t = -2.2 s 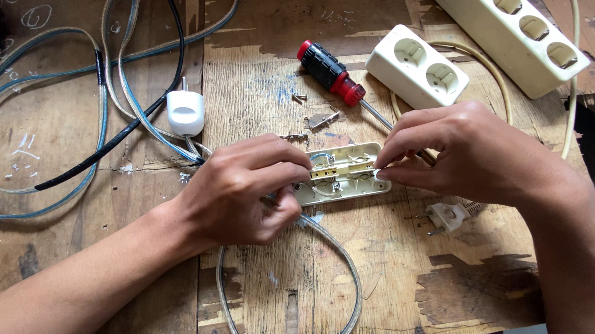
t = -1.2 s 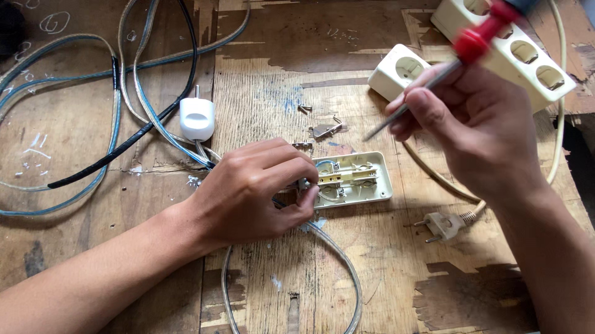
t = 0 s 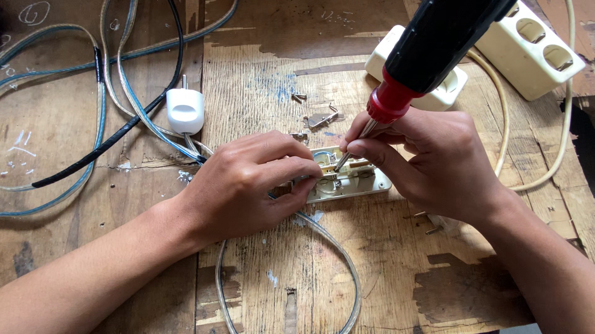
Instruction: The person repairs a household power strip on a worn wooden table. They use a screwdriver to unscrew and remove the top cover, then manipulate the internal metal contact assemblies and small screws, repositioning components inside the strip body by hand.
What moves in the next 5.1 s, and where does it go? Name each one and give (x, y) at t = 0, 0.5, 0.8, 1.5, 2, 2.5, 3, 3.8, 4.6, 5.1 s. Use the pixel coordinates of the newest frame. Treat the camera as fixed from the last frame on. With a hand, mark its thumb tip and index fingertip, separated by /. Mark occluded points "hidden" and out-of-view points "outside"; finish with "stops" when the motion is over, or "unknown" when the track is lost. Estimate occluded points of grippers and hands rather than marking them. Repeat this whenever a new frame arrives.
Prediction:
red and black screwdriver: (403, 85) (408, 84) (410, 86) (407, 93) (409, 94) (406, 91) (406, 84) (422, 65) (341, 134) (340, 139)
right hand: (354, 149)/(354, 140) (355, 150)/(352, 141) (358, 151)/(358, 139) (353, 155)/(354, 144) (356, 154)/(358, 145) (358, 150)/(357, 141) (359, 147)/(360, 137) (387, 120)/(376, 118) (361, 168)/(359, 166) (361, 175)/(371, 175)

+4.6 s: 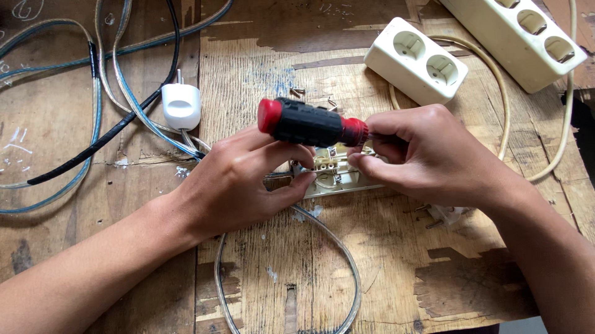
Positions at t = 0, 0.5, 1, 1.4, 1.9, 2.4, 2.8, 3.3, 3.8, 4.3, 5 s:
red and black screwdriver: (339, 129) (339, 133) (342, 143) (360, 138) (358, 129) (356, 127) (357, 125) (357, 125) (362, 117) (473, 45) (447, 76)
brass contact strip: (337, 163) (337, 163) (340, 164) (347, 162) stops
left hand: (305, 180)/(303, 169) (306, 181)/(310, 170) (305, 183)/(313, 169) (307, 180)/(311, 168) (309, 178)/(309, 170) (308, 178)/(316, 168) (309, 177)/(317, 169) (309, 175)/(318, 167) (301, 176)/(330, 163) stops
right hand: (360, 162)/(358, 161) (360, 170)/(370, 170) (366, 168)/(365, 159) (386, 154)/(383, 147) (378, 154)/(384, 159) (379, 151)/(377, 153) (377, 158)/(381, 160) (379, 157)/(386, 156) (389, 153)/(394, 156) (429, 85)/(408, 121) (382, 121)/(386, 137)

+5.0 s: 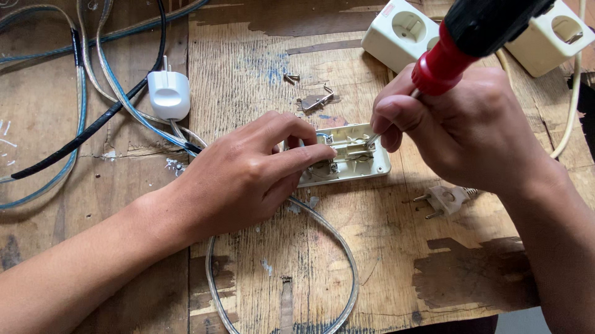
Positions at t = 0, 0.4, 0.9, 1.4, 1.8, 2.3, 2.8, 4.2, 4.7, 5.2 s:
red and black screwdriver: (450, 56) (456, 36) (453, 32) (466, 17) (454, 23) (450, 28) (456, 30) (523, 140) (526, 135) (526, 126)
left hand: (299, 167)/(328, 150) (301, 164)/(325, 153) (301, 165)/(326, 155) (304, 169)/(308, 155) (306, 167)/(306, 160) (307, 168)/(309, 160) (308, 169)/(308, 164) (305, 172)/(305, 161) (305, 172)/(308, 162) (303, 173)/(311, 162)
right hand: (380, 106)/(385, 123) (390, 88)/(382, 114) (399, 80)/(392, 116) (421, 59)/(401, 102) (409, 67)/(400, 107) (402, 73)/(394, 109) (411, 75)/(399, 114) (433, 150)/(415, 152) (437, 148)/(417, 150) (435, 144)/(418, 145)

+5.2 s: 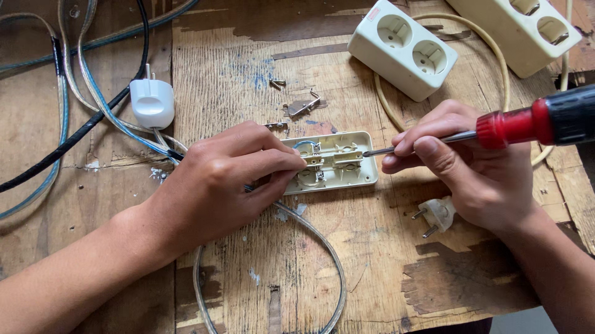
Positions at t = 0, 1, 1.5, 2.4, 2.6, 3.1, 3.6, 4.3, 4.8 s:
red and black screwdriver: (511, 127) (522, 99) (423, 242) (384, 277) (414, 300) (332, 62) (324, 78) stops
brass contact strip: (332, 159) (330, 157) (340, 156) (337, 156) (336, 158) (335, 157) (335, 159) (333, 160) (324, 168)
left hand: (292, 176)/(299, 166) (297, 170)/(294, 151) (303, 172)/(323, 150) (306, 165)/(315, 149) (300, 163)/(319, 148) (307, 169)/(315, 150) (291, 173)/(313, 157) (299, 178)/(310, 162) (307, 191)/(315, 160)
right hand: (423, 145)/(406, 147) (418, 128)/(406, 117) (386, 207)/(361, 176) (382, 231)/(355, 207) (388, 253)/(356, 226) (383, 98)/(383, 93) (364, 118)/(362, 107) (363, 162)/(363, 160) (349, 168)/(345, 163)

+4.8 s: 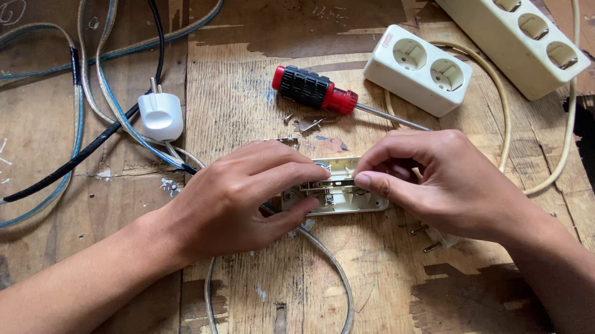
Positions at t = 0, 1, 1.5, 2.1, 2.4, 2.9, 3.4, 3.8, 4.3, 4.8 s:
brass contact strip: (332, 184) (353, 180) (358, 168) (356, 179) (355, 179) (354, 179) (353, 180) (352, 180) stops
left hand: (315, 206)/(324, 177) (313, 203)/(322, 184) (319, 205)/(325, 177) (317, 201)/(321, 180) (314, 202)/(321, 181) (314, 201)/(321, 182) (313, 198)/(322, 179) (314, 198)/(320, 181) (312, 198)/(316, 184) (311, 198)/(313, 187)
right hand: (356, 185)/(353, 179) (393, 189)/(378, 175) (405, 165)/(390, 150) (397, 188)/(386, 173) (388, 188)/(380, 168) (386, 192)/(378, 170) (393, 187)/(383, 173) (390, 185)/(382, 173) (388, 184)/(383, 175) (389, 182)/(379, 169)

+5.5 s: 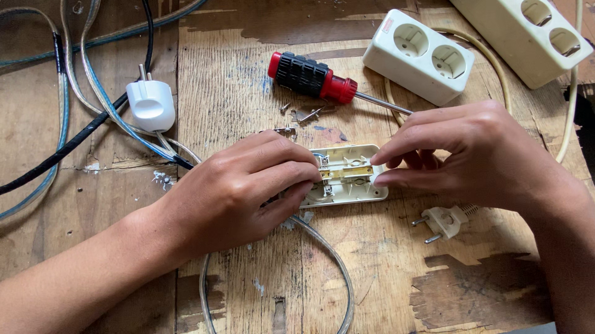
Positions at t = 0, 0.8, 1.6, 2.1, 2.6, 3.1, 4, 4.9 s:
brass contact strip: (346, 172) (344, 173) (345, 179) (344, 180) (346, 178) (340, 180) (333, 181) (344, 198)
left hand: (306, 191)/(313, 176) (302, 193)/(322, 175) (296, 205)/(331, 179) (297, 206)/(336, 181) (284, 204)/(336, 178) (306, 198)/(306, 183) (286, 191)/(290, 186) (306, 207)/(294, 178)
right hand: (388, 180)/(381, 162) (389, 185)/(381, 173) (392, 188)/(382, 172) (389, 192)/(378, 175) (385, 193)/(379, 180) (384, 192)/(375, 163) (386, 188)/(374, 167) (382, 211)/(372, 181)

